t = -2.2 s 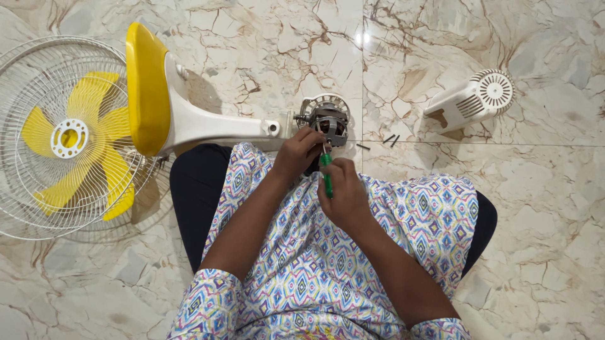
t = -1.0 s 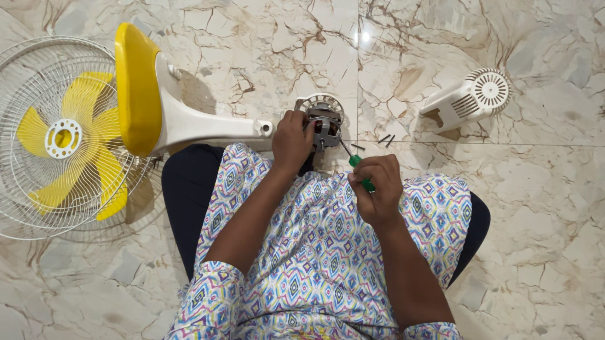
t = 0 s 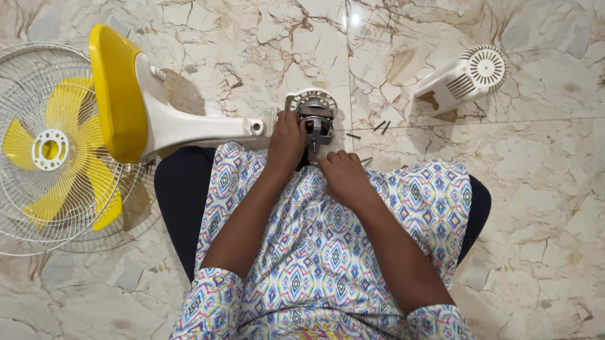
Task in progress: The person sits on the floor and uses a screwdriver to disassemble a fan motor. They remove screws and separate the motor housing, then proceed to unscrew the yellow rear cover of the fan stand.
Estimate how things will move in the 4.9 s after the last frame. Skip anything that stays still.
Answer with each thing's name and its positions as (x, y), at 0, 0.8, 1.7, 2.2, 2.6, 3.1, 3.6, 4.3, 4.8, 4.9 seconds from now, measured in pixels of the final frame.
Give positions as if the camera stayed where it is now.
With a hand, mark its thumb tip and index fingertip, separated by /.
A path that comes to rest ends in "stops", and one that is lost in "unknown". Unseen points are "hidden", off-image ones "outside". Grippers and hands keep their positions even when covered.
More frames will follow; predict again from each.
grey metal motor end cover: (319, 132) (316, 137) (320, 128) (319, 131) (323, 132) (317, 141) (362, 100) (376, 82) stops
left hand: (304, 123)/(296, 120) (305, 125)/(299, 123) (379, 138)/(379, 137) (396, 139)/(404, 129) (298, 141)/(301, 110) (271, 126)/(281, 103) stops
right hand: (333, 177)/(323, 167) (310, 152)/(336, 122) (313, 139)/(340, 112) (314, 144)/(336, 118) (318, 143)/(336, 124) (320, 159)/(335, 135) (360, 111)/(376, 89) (351, 115)/(353, 83) (315, 133)/(314, 104) (319, 125)/(315, 101)

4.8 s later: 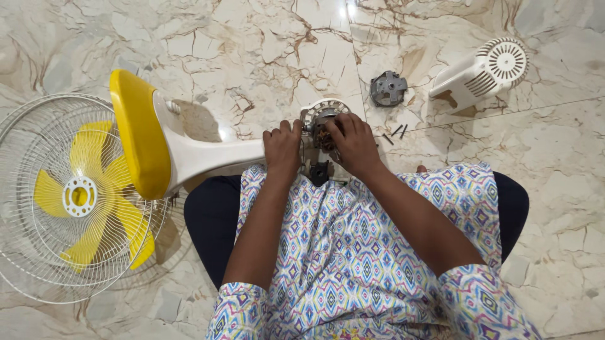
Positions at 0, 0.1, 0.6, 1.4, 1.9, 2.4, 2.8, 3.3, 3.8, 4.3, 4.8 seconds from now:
white fan stand with yellow base: (174, 146) (173, 146) (176, 146) (175, 144) (174, 146) (177, 143) (176, 141) (178, 145) (177, 144) (183, 143) (212, 136)
square motor stator with copper coils: (328, 133) (326, 132) (331, 146) (428, 114) (425, 107) (430, 109) stops
white motor front plate with rotor: (326, 110) (326, 110) (326, 110) (326, 110) (326, 110) (326, 110) (326, 112) (333, 112) (332, 116) (330, 122) (348, 107)
left hand: (289, 148)/(294, 126) (288, 149)/(294, 127) (289, 145)/(295, 126) (290, 146)/(296, 124) (290, 145)/(298, 124) (291, 144)/(298, 122) (290, 141)/(297, 120) (292, 134)/(297, 113) (291, 137)/(295, 108) (295, 135)/(300, 107) (299, 142)/(309, 114)
right hand: (333, 148)/(328, 120) (336, 139)/(329, 118) (335, 165)/(332, 130) (420, 132)/(443, 101) (420, 127)/(450, 92) (385, 129)/(399, 90) (324, 149)/(324, 121) (348, 138)/(347, 132) (337, 144)/(351, 104) (339, 123)/(341, 115) (359, 106)/(360, 98)

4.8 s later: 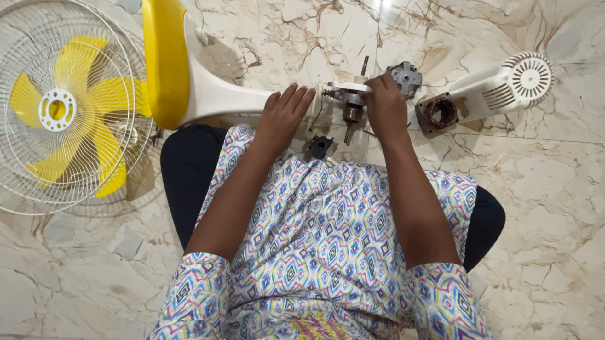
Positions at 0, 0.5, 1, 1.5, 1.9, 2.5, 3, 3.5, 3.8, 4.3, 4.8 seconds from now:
white fan stand with yellow base: (200, 83) (209, 84) (197, 84) (195, 83) (196, 90) (200, 77) (200, 76) (228, 82) (259, 90) (268, 85) (266, 81)
white motor front plate with rotor: (353, 93) (358, 96) (354, 96) (354, 96) (350, 98) (359, 82) (350, 74) (363, 57) (385, 51) (389, 47) (391, 48)
black plastic gearbox: (320, 146) (320, 146) (314, 149) (326, 146) (322, 148) (322, 148) (322, 134) (346, 116) (352, 114) (363, 111) (376, 107)
left hand: (291, 115)/(310, 88) (272, 112)/(279, 77) (276, 116)/(275, 90) (274, 118)/(276, 90) (204, 87)/(178, 65) (179, 81)/(149, 65) (177, 80)/(153, 70) (212, 100)/(190, 84) (263, 120)/(228, 97) (268, 112)/(242, 91) (261, 101)/(255, 87)
right hand: (364, 94)/(367, 86) (368, 100)/(371, 87) (311, 160)/(319, 128) (328, 160)/(337, 137) (339, 114)/(371, 81) (354, 95)/(393, 78) (324, 127)/(353, 91) (337, 120)/(362, 85) (349, 117)/(378, 90) (355, 116)/(385, 89) (313, 121)/(334, 87)

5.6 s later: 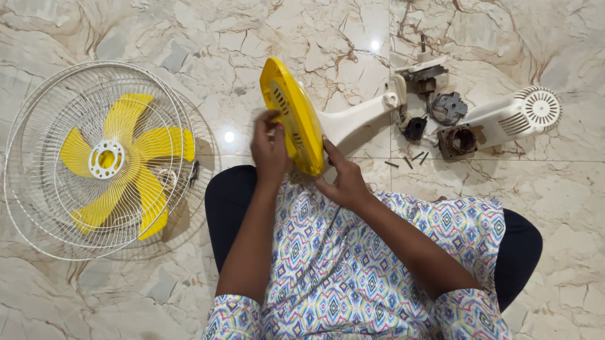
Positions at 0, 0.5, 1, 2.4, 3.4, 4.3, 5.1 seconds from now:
green-handled screwdriver: hidden hidden hidden hidden (405, 161) (373, 174) (373, 174)
white fan stand with yellow base: (323, 123) (331, 118) (365, 108) (351, 98) (358, 100) stops
white motor front plate with rotor: (424, 70) (394, 25) (371, 24) (298, 28) (302, 32) stops
black plastic gearbox: (414, 128) (413, 75) (405, 33) hidden (351, 26) stops
left hand: (280, 126)/(276, 111) (288, 127)/(251, 96) (300, 119)/(300, 111) (310, 136)/(314, 118) (325, 142)/(315, 116) (331, 141)/(317, 116) (323, 141)/(314, 131)
right hand: (317, 179)/(326, 136) (352, 159)/(347, 130) (408, 134)/(389, 109) (386, 191)/(387, 190) (390, 159)/(397, 143) (365, 193)/(367, 182) (373, 206)/(373, 190)

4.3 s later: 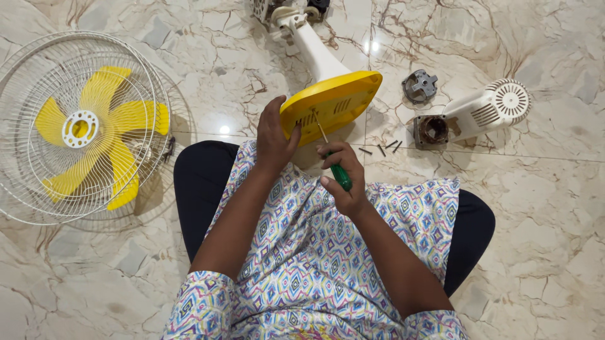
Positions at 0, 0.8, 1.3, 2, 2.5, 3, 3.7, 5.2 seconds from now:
left hand: (298, 125)/(282, 98) (287, 125)/(276, 113) (320, 134)/(330, 141) (299, 127)/(276, 104) (296, 119)/(285, 98) stops
right hand: (323, 179)/(326, 168) (332, 193)/(332, 176) (328, 199)/(311, 176) (335, 171)/(337, 151) (330, 167)/(333, 148) (330, 169)/(334, 149) (330, 169)/(333, 149) (332, 163)/(338, 160)

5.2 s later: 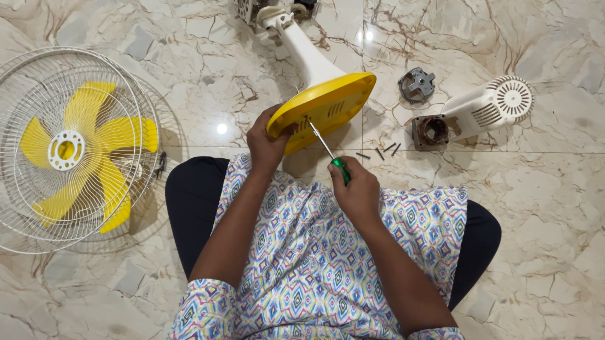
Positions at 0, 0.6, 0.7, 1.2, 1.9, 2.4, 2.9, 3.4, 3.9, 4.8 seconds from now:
left hand: (294, 125)/(283, 107) (295, 125)/(284, 106) (295, 125)/(283, 106) (294, 125)/(282, 106) (294, 125)/(282, 105) (307, 144)/(299, 139) (317, 143)/(321, 152) (309, 142)/(302, 143) (291, 124)/(279, 107) (289, 126)/(279, 109)
right hand: (333, 167)/(339, 163) (331, 164)/(318, 163) (330, 166)/(321, 162) (333, 165)/(338, 151) (332, 171)/(332, 152) (340, 162)/(336, 146) (328, 176)/(334, 154) (333, 171)/(335, 162) stops

